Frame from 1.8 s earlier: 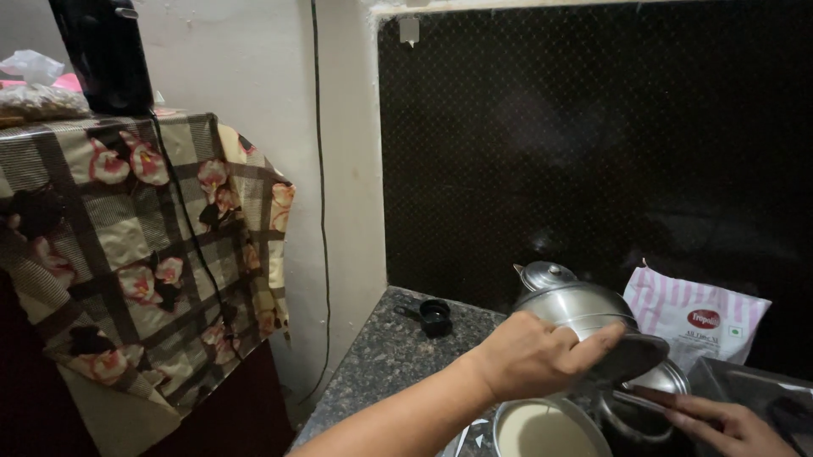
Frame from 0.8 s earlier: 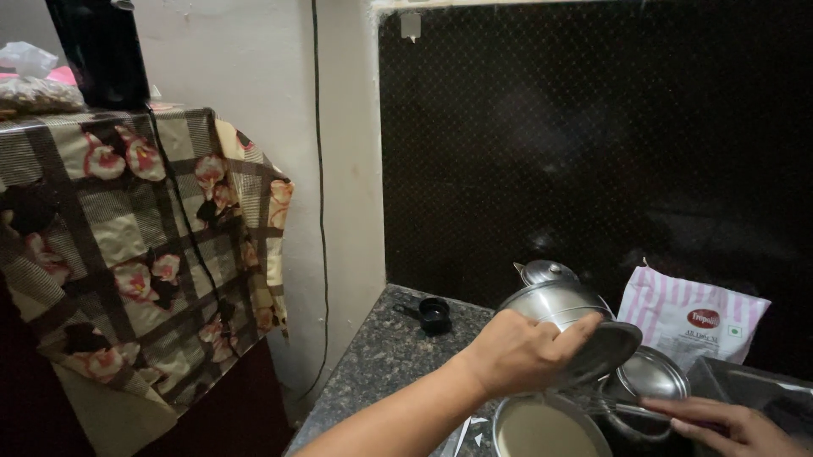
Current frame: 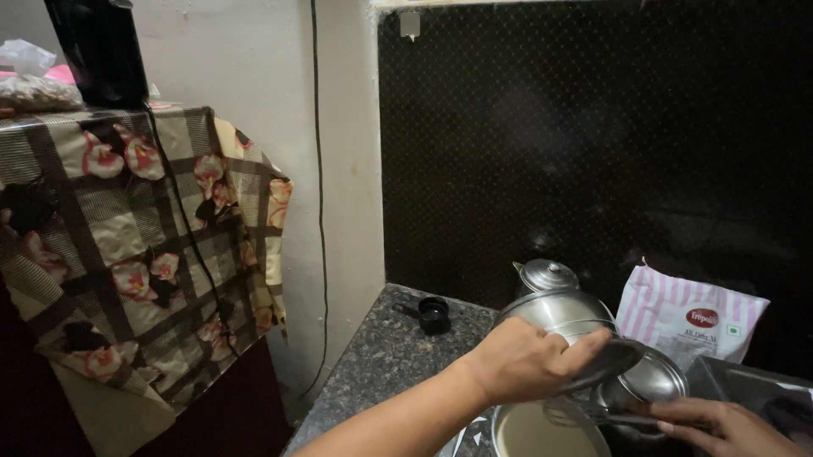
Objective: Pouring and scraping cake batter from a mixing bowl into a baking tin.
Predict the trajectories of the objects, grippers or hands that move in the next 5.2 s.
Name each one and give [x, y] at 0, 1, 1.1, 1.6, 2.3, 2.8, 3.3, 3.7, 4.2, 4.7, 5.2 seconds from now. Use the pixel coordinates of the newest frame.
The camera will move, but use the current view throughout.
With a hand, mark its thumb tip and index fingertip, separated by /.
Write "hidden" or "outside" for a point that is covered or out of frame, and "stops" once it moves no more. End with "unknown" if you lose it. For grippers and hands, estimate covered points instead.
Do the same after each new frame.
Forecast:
steel mixing bowl: [567, 338] [564, 343] [565, 343] [540, 346] [485, 343] [476, 344] [446, 358] stops
steel wire whisk: [610, 416] [611, 418] [612, 418] [620, 431] [613, 404] [627, 398] [615, 387] [610, 365] [614, 364] [603, 342] [560, 330]
left hand: [572, 358]/[605, 329] [574, 368]/[607, 337] [573, 368]/[605, 336] [536, 337]/[548, 298] [445, 313]/[443, 294] [437, 319]/[432, 302] [407, 336]/[400, 324] [398, 341]/[389, 341] [441, 288]/[440, 287] [596, 370]/[591, 346] [576, 330]/[557, 323]
right hand: [666, 431]/[656, 416] [657, 421]/[661, 421] [656, 422]/[659, 423] [658, 425]/[650, 424] [657, 398]/[657, 402] [676, 392]/[675, 394] [667, 378]/[670, 382] [665, 355]/[666, 367] [681, 359]/[677, 373] [588, 327]/[595, 329] [572, 364]/[577, 347]

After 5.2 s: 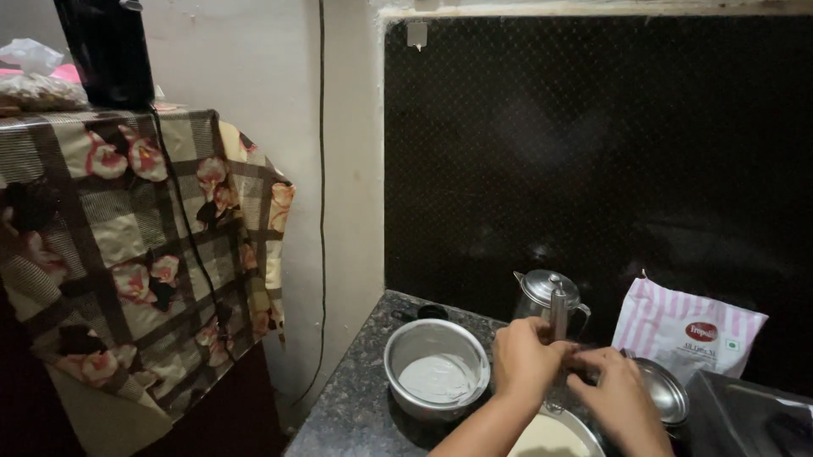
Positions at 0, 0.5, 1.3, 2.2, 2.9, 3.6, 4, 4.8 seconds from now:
steel wire whisk: [558, 345] [560, 379] [571, 383] [560, 385] [536, 391] [538, 409] [548, 412] [557, 400]
left hand: [574, 346]/[555, 337] [572, 359]/[556, 349] [589, 390]/[562, 387] [579, 383]/[554, 377] [544, 393]/[538, 380] [547, 407]/[548, 398] [555, 410]/[552, 404] [566, 385]/[567, 388]
right hand: [569, 379]/[575, 361] [566, 401]/[567, 379] [575, 424]/[579, 412] [558, 436]/[548, 439] outside/[580, 449] outside [564, 451]/[564, 424] outside

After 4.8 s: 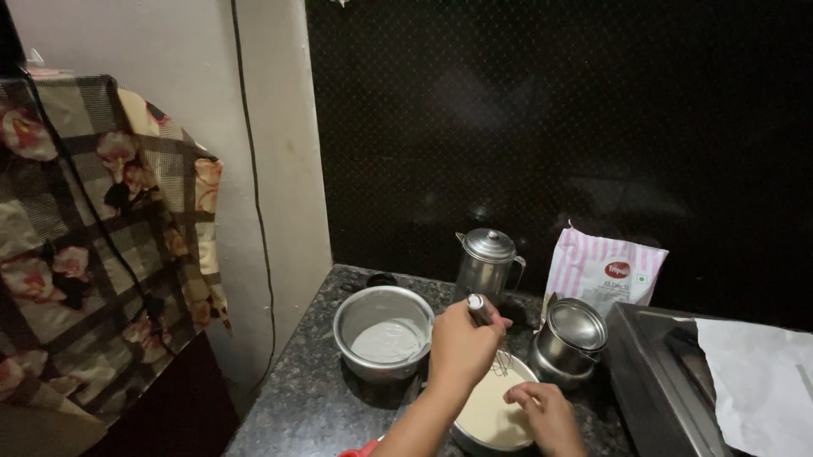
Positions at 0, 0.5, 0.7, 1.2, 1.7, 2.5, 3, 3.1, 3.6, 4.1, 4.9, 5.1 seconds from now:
steel wire whisk: [489, 334] [476, 342] [480, 347] [490, 353] [500, 349] [515, 347] [498, 346] [498, 346] [475, 332] [466, 337] [472, 345] [473, 346]
left hand: [495, 320]/[497, 323] [480, 334]/[486, 339] [479, 340]/[487, 346] [496, 342]/[498, 350] [510, 344]/[510, 352] [523, 352]/[524, 367] [502, 339]/[508, 350] [499, 338]/[508, 349] [479, 317]/[485, 327] [467, 326]/[475, 332] [472, 331]/[479, 335] [474, 333]/[481, 337]
right hand: [517, 392]/[511, 397] [540, 412]/[541, 405] [527, 390]/[537, 380] [503, 372]/[504, 355] [507, 365]/[513, 352] [506, 369]/[501, 355] [509, 369]/[512, 395] [512, 368]/[512, 396] [530, 376]/[510, 379] [539, 409]/[529, 393] [559, 407]/[565, 394] [550, 405]/[557, 393]

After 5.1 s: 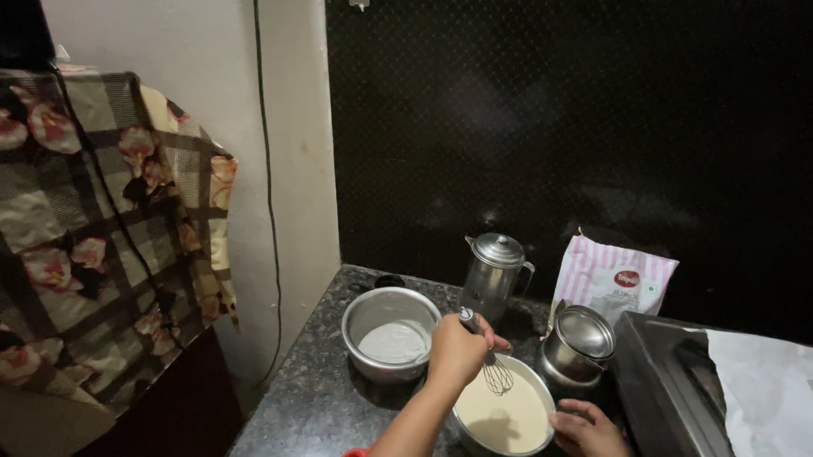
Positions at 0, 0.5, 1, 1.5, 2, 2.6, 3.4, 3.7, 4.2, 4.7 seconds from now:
steel wire whisk: [484, 352] [509, 365] [522, 299] [513, 242] [456, 240] [383, 257] [382, 279] [382, 277] [387, 275] [386, 272]
left hand: [485, 339]/[492, 343] [514, 358]/[515, 358] [477, 276]/[484, 254] [414, 225]/[410, 220] [382, 216]/[379, 224] [372, 262]/[364, 264] [384, 295]/[376, 297] [385, 292]/[377, 297] stops
right hand: [558, 416]/[565, 405] [537, 352]/[518, 368] [530, 277]/[514, 279] [515, 225]/[509, 216] [447, 233]/[445, 220] [377, 262]/[380, 248] [378, 286]/[384, 264] [379, 285]/[386, 261] [382, 283]/[390, 263] [380, 278]/[392, 260]

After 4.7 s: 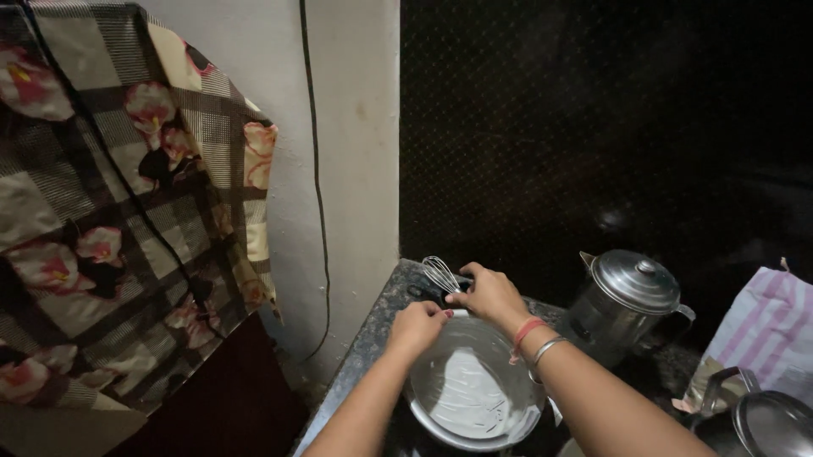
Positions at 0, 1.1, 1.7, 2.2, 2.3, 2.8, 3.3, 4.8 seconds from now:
steel mixing bowl: [474, 382] [532, 420] [672, 452] outside outside outside outside outside
steel wire whisk: [456, 289] [483, 340] stops
left hand: [451, 313]/[441, 317] [503, 353]/[500, 326] [625, 370]/[621, 331] [653, 420]/[680, 357] [650, 429]/[681, 368] [651, 446]/[670, 395] [637, 441]/[652, 392] outside
right hand: [449, 300]/[465, 273] [622, 364]/[614, 362] [674, 425]/[644, 438] [656, 453]/outside outside outside outside outside

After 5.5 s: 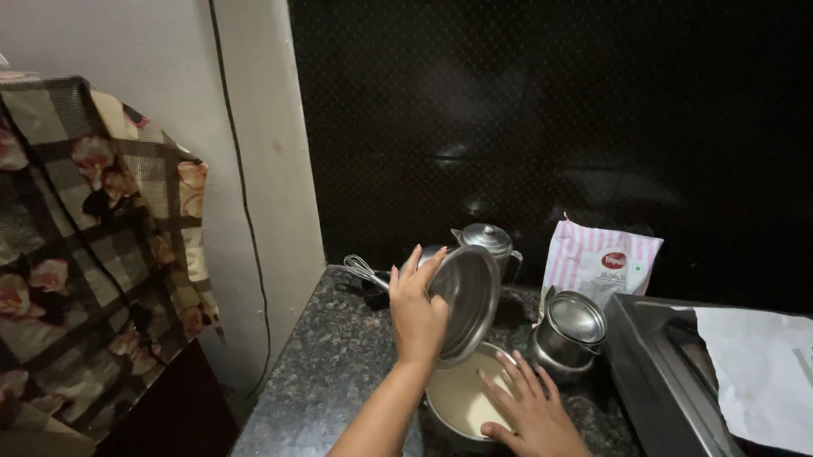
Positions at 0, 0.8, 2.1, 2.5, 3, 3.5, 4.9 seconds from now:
steel mixing bowl: [457, 306] [459, 318] [491, 291] [488, 278] [460, 277] [459, 290] [509, 338]
left hand: [429, 294]/[445, 253] [427, 304]/[443, 262] [486, 258]/[482, 258] [461, 261]/[462, 264] [424, 258]/[429, 226] [428, 264]/[427, 238] [494, 298]/[491, 273]
right hand: [480, 424]/[482, 372] [500, 439]/[503, 425] [516, 323]/[506, 301] [466, 342]/[441, 327] [482, 414]/[484, 376] [490, 418]/[489, 410] [458, 346]/[456, 332]

